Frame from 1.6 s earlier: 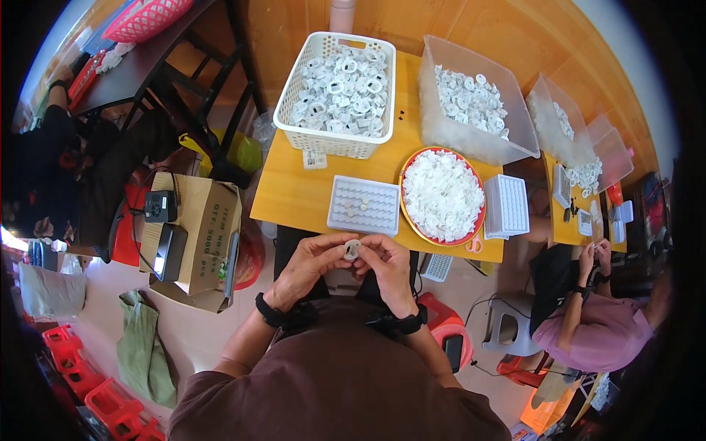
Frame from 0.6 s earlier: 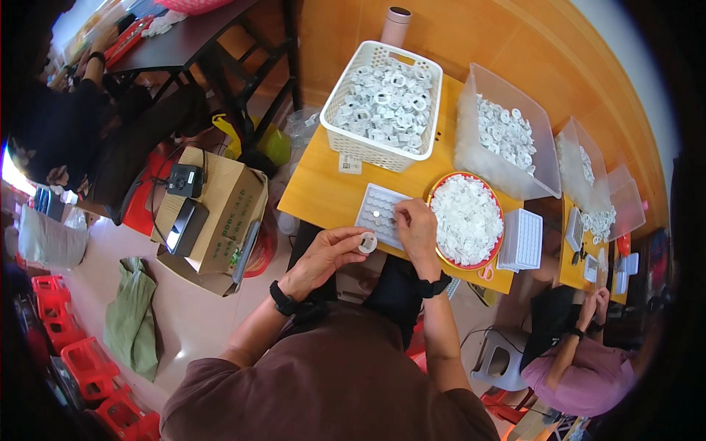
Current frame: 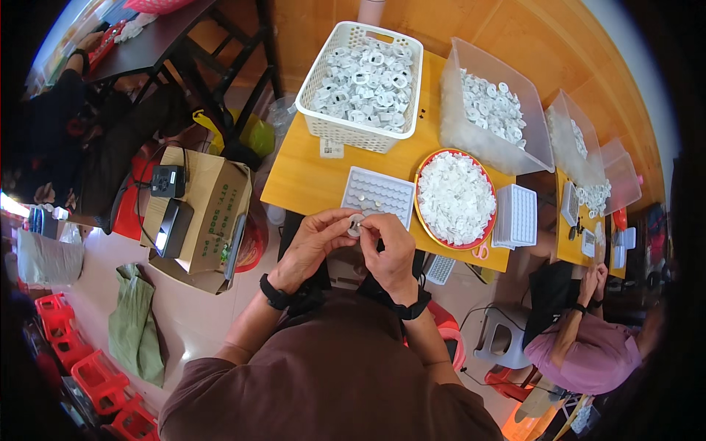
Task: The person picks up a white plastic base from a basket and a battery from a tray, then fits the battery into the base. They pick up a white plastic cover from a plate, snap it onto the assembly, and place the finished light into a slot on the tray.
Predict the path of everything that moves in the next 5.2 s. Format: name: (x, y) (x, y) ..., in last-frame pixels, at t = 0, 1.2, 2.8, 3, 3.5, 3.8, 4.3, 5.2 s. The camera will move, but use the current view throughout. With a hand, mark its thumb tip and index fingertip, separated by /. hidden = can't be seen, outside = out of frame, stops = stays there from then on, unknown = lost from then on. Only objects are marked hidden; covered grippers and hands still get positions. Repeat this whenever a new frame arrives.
white round plastic light base: (355, 226) (348, 227) (353, 228) (353, 227) (352, 231) (357, 236) (364, 239) (356, 240)
silver button battery: (377, 204) (376, 202) (354, 227) (354, 227) (353, 232) (358, 236) hidden hidden
left hand: (346, 220)/(357, 213) (337, 223)/(348, 214) (345, 226)/(354, 214) (347, 225)/(355, 215) (348, 228)/(357, 221) (351, 231)/(361, 226) (359, 236)/(368, 231) (348, 236)/(357, 229)
right hand: (364, 228)/(367, 223) (382, 206)/(382, 201) (362, 231)/(365, 226) (361, 231)/(362, 226) (362, 234)/(362, 228) (364, 237)/(367, 231) (367, 239)/(375, 234) (447, 215)/(447, 206)

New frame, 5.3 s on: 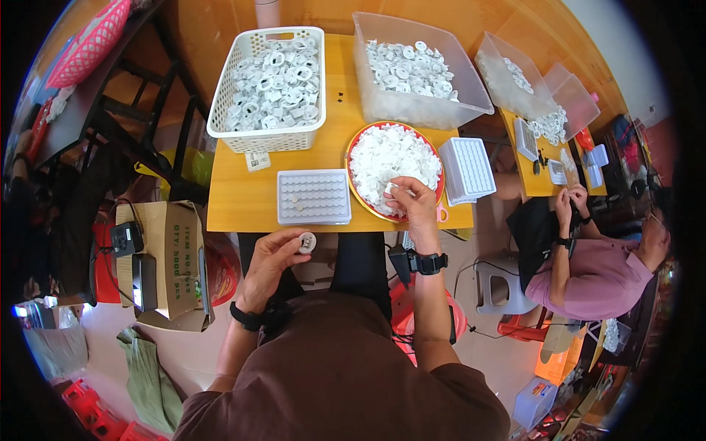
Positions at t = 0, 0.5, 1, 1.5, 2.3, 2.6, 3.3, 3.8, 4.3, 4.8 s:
white round plastic light base: (307, 243) (312, 240) (311, 245) (311, 244) (315, 241) (315, 241) (315, 240) (319, 239) (324, 239) (315, 231)
small white plastic cover: (389, 190) (363, 209) (311, 244) (312, 244) (315, 240) (315, 238) (316, 239) (319, 238) hidden hidden
left hand: (297, 240)/(305, 232) (300, 237)/(311, 228) (299, 238)/(312, 230) (303, 238)/(315, 228) (311, 237)/(315, 231) (314, 241)/(315, 233) (308, 235)/(311, 229) (311, 247)/(315, 228) (314, 249)/(314, 237) (308, 235)/(311, 224)
right hand: (394, 188)/(392, 181) (368, 209)/(365, 199) (321, 242)/(317, 235) (319, 241)/(316, 233) (321, 238)/(321, 234) (320, 237)/(322, 235) (319, 241)/(322, 233) (324, 238)/(325, 227) (325, 240)/(325, 230) (320, 239)/(324, 233)

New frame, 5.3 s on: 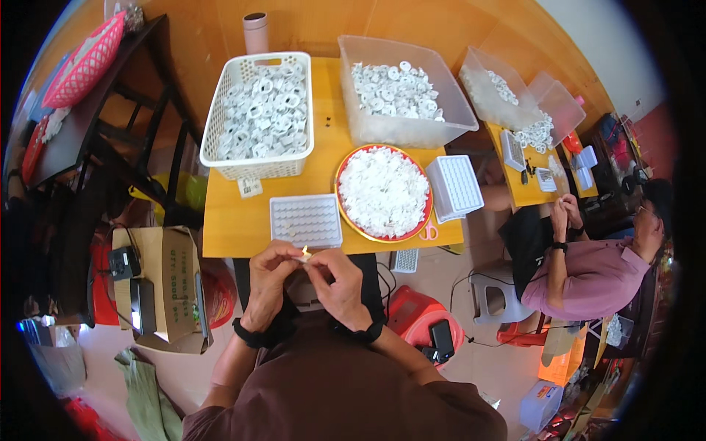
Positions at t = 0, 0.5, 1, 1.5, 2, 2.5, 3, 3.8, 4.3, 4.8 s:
white round plastic light base: hidden hidden hidden hidden (239, 123) (282, 248) (301, 266) (280, 256) (282, 257) (285, 261)
silver button battery: (291, 233) (291, 233) (291, 233) (291, 233) (291, 233) (291, 233) (291, 233) (293, 231) (276, 258) (281, 263)
left hand: (297, 263)/(298, 256) (294, 260)/(295, 248) (269, 250)/(273, 243) (238, 135)/(240, 123) (234, 125)/(240, 120) (277, 241)/(279, 236) (296, 272)/(298, 261) (270, 259)/(276, 246) (272, 257)/(278, 245) (278, 260)/(284, 250)
right hand: (310, 265)/(313, 261) (318, 249)/(321, 244) (364, 170)/(362, 165) (343, 290)/(341, 286) (339, 289)/(338, 286) (316, 270)/(317, 257) (306, 263)/(306, 258) (298, 230)/(300, 225) (287, 255)/(285, 250) (292, 262)/(292, 258)

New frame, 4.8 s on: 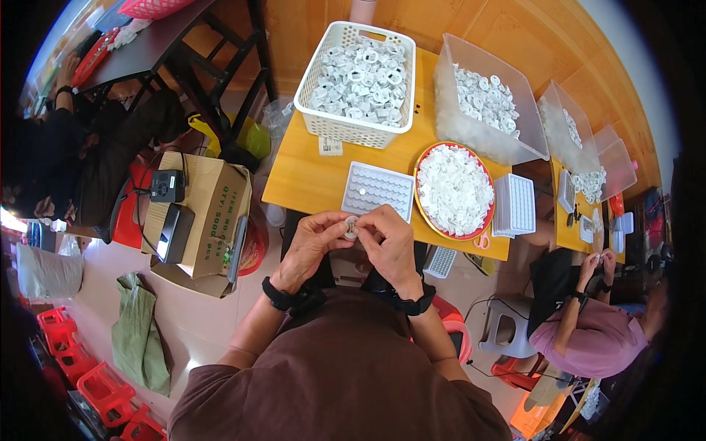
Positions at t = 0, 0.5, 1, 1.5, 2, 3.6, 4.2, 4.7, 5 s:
white round plastic light base: (351, 227) (350, 225) (349, 223) (351, 225) (352, 226) (370, 237) stops
silver button battery: (362, 192) (362, 192) (363, 196) (353, 224) (354, 226) (370, 236) hidden hidden hidden
left hand: (344, 224)/(352, 216) (340, 222)/(348, 215) (339, 221)/(347, 214) (343, 221)/(351, 214) (346, 221)/(353, 215) (364, 234)/(373, 230) (364, 236)/(371, 233) (365, 230)/(375, 228) (357, 227)/(367, 228)
right hand: (359, 229)/(361, 225) (371, 191)/(372, 187) (367, 200)/(367, 195) (362, 227)/(363, 221) (360, 229)/(361, 222) (372, 237)/(377, 232) (372, 238)/(376, 233) (373, 234)/(379, 228) (398, 221)/(398, 217)

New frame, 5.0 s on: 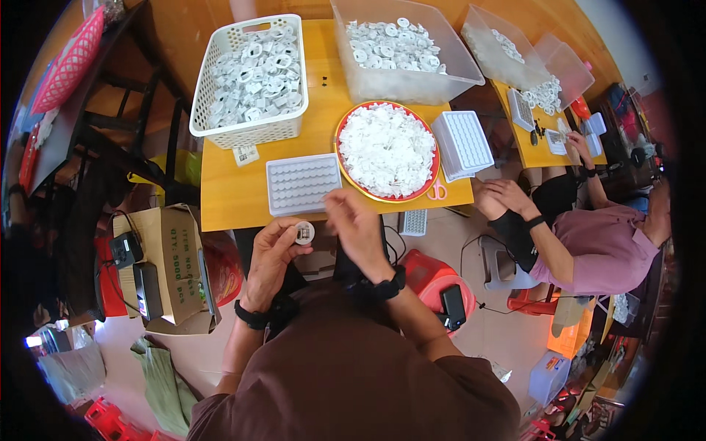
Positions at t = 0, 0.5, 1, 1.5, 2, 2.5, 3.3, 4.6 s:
small white plastic cover: hidden (400, 165) (395, 164) (387, 168) (386, 168) (364, 179) (301, 232) (311, 228)
left hand: (290, 227)/(302, 223) (290, 227)/(299, 223) (293, 230)/(303, 224) (293, 230)/(303, 225) (291, 230)/(302, 225) (291, 229)/(300, 225) (292, 227)/(303, 221) (307, 226)/(313, 220)
right hand: (332, 204)/(331, 200) (400, 169)/(402, 162) (400, 166)/(399, 158) (390, 171)/(391, 161) (385, 169)/(383, 162) (372, 177)/(368, 169) (308, 232)/(307, 224) (318, 227)/(319, 222)

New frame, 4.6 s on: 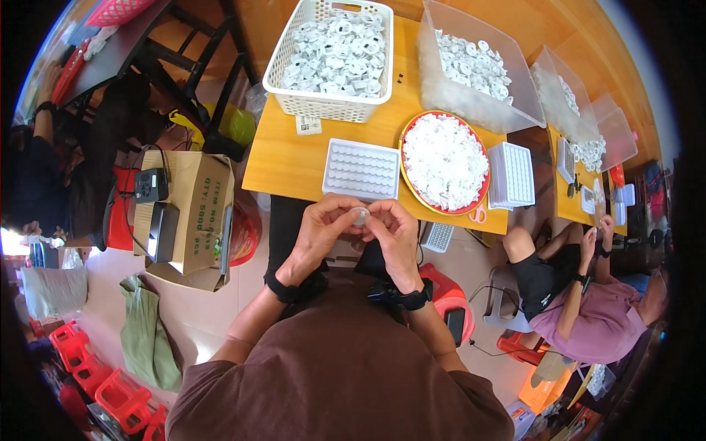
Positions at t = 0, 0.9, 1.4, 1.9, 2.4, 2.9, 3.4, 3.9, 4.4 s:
white round plastic light base: (360, 216) (361, 215) (367, 212) (363, 212) (360, 208) (357, 208) (352, 192) hidden hidden
left hand: (358, 212)/(363, 208) (360, 212)/(362, 209) (359, 216)/(364, 204) (356, 221)/(360, 200) (351, 215)/(357, 197) (347, 216)/(351, 206) (338, 197)/(341, 178) (304, 167)/(303, 158) (323, 179)/(325, 166)
right hand: (367, 217)/(368, 211) (365, 216)/(369, 212) (370, 218)/(372, 205) (367, 218)/(369, 203) (366, 218)/(369, 204) (360, 219)/(367, 214) (363, 201)/(370, 198) (462, 88)/(460, 79) (375, 204)/(375, 197)

